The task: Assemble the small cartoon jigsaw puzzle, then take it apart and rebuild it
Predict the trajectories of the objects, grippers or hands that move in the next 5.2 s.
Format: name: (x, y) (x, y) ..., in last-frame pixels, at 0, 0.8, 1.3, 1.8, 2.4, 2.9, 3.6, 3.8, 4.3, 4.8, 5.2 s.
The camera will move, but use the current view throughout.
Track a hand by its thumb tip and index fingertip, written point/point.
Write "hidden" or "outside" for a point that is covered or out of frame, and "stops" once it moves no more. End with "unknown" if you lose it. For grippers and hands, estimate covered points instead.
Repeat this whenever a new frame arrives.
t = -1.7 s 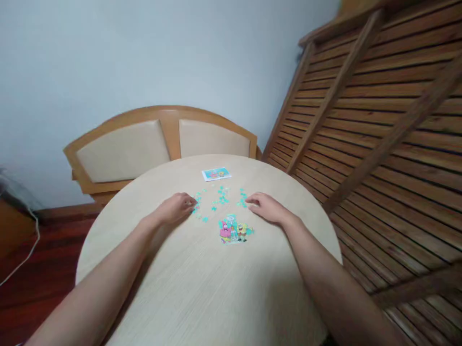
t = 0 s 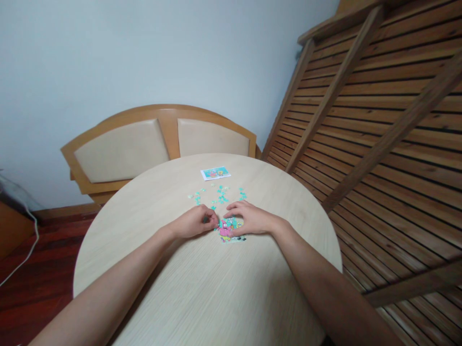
small turquoise puzzle piece: hidden hidden hidden (244, 204) (245, 204) (247, 210) (245, 215) (241, 214) (241, 214) (241, 215) hidden
left hand: (218, 225)/(217, 229) (217, 224)/(215, 229) (217, 225)/(215, 229) (222, 236)/(227, 221) (218, 230)/(224, 220) (223, 239)/(232, 228) (228, 245)/(239, 229) stops
right hand: (230, 236)/(224, 220) (230, 236)/(224, 220) (230, 236)/(224, 220) (252, 201)/(248, 199) (249, 207)/(244, 206) (249, 212)/(247, 216) (248, 220)/(244, 216) (245, 216)/(240, 214) (242, 217)/(241, 215) (243, 217)/(241, 217) (247, 212)/(246, 207)

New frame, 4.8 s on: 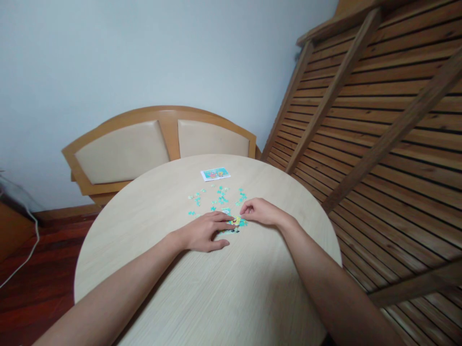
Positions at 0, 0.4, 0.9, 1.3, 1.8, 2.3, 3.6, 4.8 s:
partly assembled cartoon jigsaw puzzle: (234, 224) (235, 223) (235, 222) (235, 223) (239, 226) (240, 225) (232, 226) (231, 234)
left hand: (228, 246)/(239, 230) (228, 245)/(240, 229) (228, 246)/(240, 229) (229, 247)/(241, 231) (231, 253)/(244, 236) (231, 252)/(244, 237) (221, 209)/(221, 212) (221, 217)/(224, 217)
right hand: (243, 218)/(241, 218) (247, 213)/(246, 207) (241, 211)/(240, 204) (242, 210)/(240, 208) (241, 212)/(239, 209) (242, 213)/(240, 210) (229, 215)/(224, 204) (226, 214)/(221, 207)

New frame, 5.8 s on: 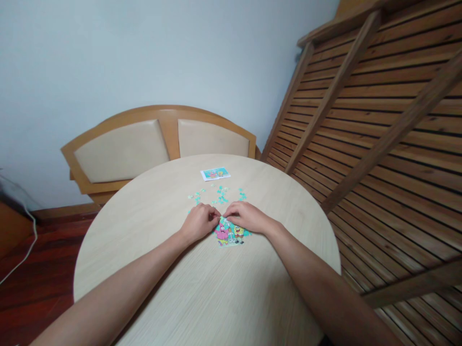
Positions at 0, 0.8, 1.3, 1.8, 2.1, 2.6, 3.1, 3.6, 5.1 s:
partly assembled cartoon jigsaw puzzle: (230, 234) (230, 235) (231, 226) (231, 225) (231, 225) (231, 225) (231, 225) (230, 225) (231, 221)
small cream patterned puzzle piece: hidden hidden hidden hidden hidden hidden hidden (190, 199) (241, 230)
left hand: (217, 218)/(221, 220) (215, 213)/(216, 215) (202, 205)/(196, 194) (203, 210)/(197, 194) (192, 211)/(189, 194) (193, 203)/(194, 197) (192, 201)/(192, 196) (191, 200)/(194, 196) (226, 228)/(233, 222)
right hand: (228, 220)/(222, 220) (226, 228)/(222, 224) (229, 218)/(226, 207) (231, 210)/(231, 198) (226, 215)/(223, 204) (237, 207)/(236, 199) (232, 212)/(232, 201) (226, 224)/(225, 207) (239, 229)/(239, 228)

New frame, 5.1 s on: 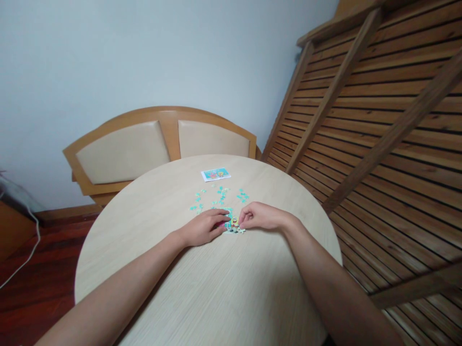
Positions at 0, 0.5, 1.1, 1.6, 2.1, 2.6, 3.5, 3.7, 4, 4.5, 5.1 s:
small cream patterned puzzle piece: (242, 231) (237, 228) (239, 229) (230, 214) (228, 210) (228, 210) (226, 209) (227, 210) (227, 210) (220, 211) (213, 214)
left hand: (227, 228)/(233, 222) (227, 229)/(234, 222) (227, 229)/(234, 224) (230, 215)/(229, 221) (229, 209)/(229, 218) (229, 210)/(228, 218) (230, 213)/(228, 217) (229, 212)/(227, 214) (229, 212)/(226, 213) (222, 211)/(220, 215) (211, 212)/(215, 214)
right hand: (240, 229)/(240, 228) (241, 229)/(234, 227) (246, 228)/(232, 225) (231, 214)/(224, 200) (230, 211)/(229, 211) (230, 214)/(224, 207) (228, 211)/(221, 208) (230, 209)/(223, 205) (231, 209)/(223, 204) (230, 211)/(223, 206) (230, 232)/(224, 217)

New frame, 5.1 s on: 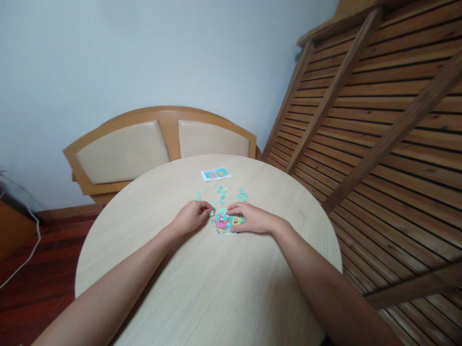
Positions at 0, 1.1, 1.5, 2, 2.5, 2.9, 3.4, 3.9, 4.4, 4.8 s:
small cream patterned puzzle piece: (213, 213) (216, 225) (216, 226) (216, 227) (216, 227) (216, 227) (217, 228) hidden hidden hidden
left hand: (211, 212)/(214, 213) (216, 225)/(213, 229) (215, 227)/(211, 230) (214, 226)/(213, 227) (215, 227)/(212, 230) (215, 227)/(212, 229) (216, 228)/(214, 231) (195, 201)/(196, 193) (200, 204)/(202, 199) (204, 208)/(203, 198)
right hand: (230, 232)/(224, 217) (233, 229)/(228, 215) (233, 230)/(228, 215) (233, 230)/(228, 215) (233, 230)/(228, 215) (233, 230)/(228, 215) (233, 230)/(227, 216) (234, 234)/(227, 220) (234, 236)/(226, 223) (254, 206)/(249, 198)

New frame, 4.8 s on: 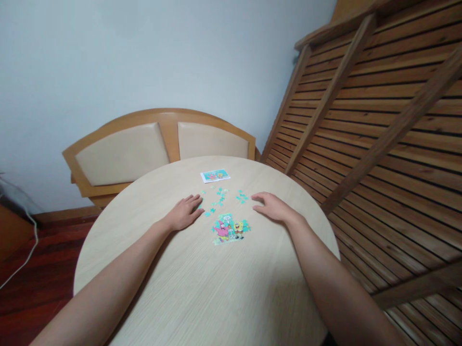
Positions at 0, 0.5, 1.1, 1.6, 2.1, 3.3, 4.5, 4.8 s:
partly assembled cartoon jigsaw puzzle: (230, 230) (230, 230) (230, 230) (230, 230) (230, 230) (221, 216) stops
left hand: (203, 210)/(203, 200) (203, 208)/(200, 198) (218, 196)/(217, 191) (207, 202)/(209, 201) (207, 203)/(210, 202) (207, 203)/(209, 202) (207, 204)/(207, 203) (208, 202)/(210, 199)
right hand: (253, 207)/(248, 199) (247, 206)/(244, 199) (246, 206)/(242, 199) (246, 206)/(241, 199) (246, 207)/(242, 199) (225, 224)/(220, 213) stops

